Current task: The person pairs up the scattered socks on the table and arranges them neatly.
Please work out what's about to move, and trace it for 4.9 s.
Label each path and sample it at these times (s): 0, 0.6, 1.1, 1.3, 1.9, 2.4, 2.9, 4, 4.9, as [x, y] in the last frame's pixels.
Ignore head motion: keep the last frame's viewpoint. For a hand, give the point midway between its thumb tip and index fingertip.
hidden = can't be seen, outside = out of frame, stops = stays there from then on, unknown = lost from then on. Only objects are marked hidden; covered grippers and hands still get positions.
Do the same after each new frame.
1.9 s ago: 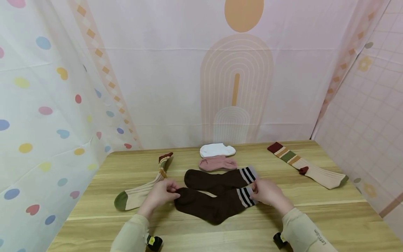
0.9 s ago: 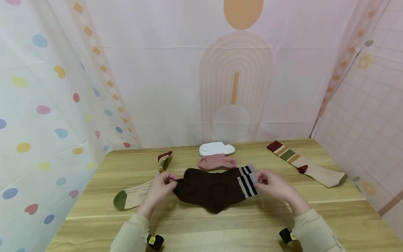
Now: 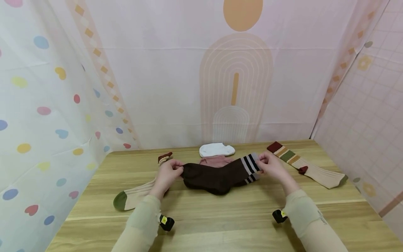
left hand: [174, 167] [177, 170] [177, 169] [177, 169] [184, 172] [191, 184] [191, 183] [171, 175] [153, 169]
right hand: [247, 162] [245, 168] [245, 169] [244, 169] [239, 169] [233, 180] stops

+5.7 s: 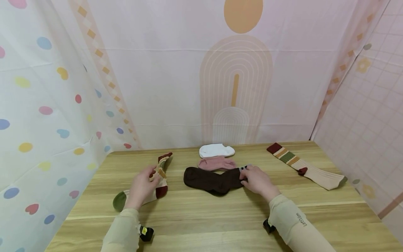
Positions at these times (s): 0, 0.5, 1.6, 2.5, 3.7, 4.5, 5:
beige striped sock with green toe: [161, 182] [161, 182] [169, 176] [183, 180] [202, 201] [202, 203] [198, 201]
left hand: [150, 171] [150, 174] [157, 165] [173, 170] [196, 190] [193, 187] [176, 180]
right hand: [232, 181] [232, 181] [232, 181] [232, 181] [231, 180] [210, 171] [207, 172]

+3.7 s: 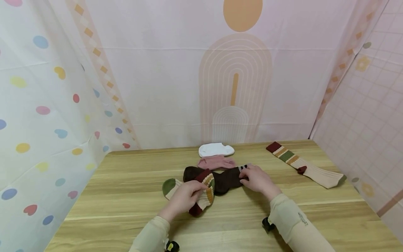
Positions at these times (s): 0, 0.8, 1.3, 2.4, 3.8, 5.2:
beige striped sock with green toe: [202, 200] [202, 202] [198, 201] [199, 200] [200, 194] [222, 205]
left hand: [196, 189] [192, 186] [175, 179] [158, 180] [155, 179] [173, 197]
right hand: [231, 180] [210, 171] [206, 171] [200, 173] [219, 168] [245, 185]

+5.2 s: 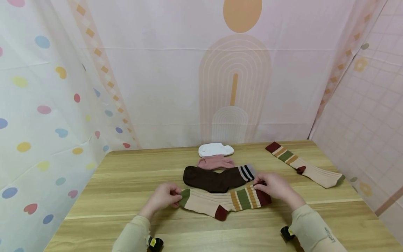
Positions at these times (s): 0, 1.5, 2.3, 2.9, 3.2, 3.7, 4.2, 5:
left hand: [173, 196] [172, 192] [174, 188] [181, 184] [187, 190] [189, 196] stops
right hand: [245, 185] [241, 181] [246, 178] [254, 177] [256, 176] [261, 174] [274, 168] [281, 170]

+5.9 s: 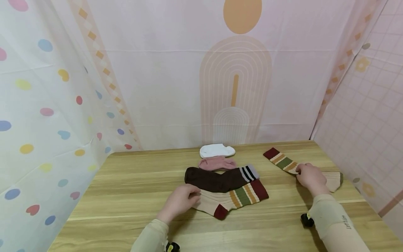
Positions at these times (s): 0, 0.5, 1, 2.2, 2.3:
beige striped sock with green toe: [298, 169] [297, 173] [295, 173] [273, 153] [269, 153]
left hand: [191, 193] [196, 192] [198, 192] [207, 190] [207, 190]
right hand: [287, 173] [286, 172] [283, 170] [269, 147] [266, 148]

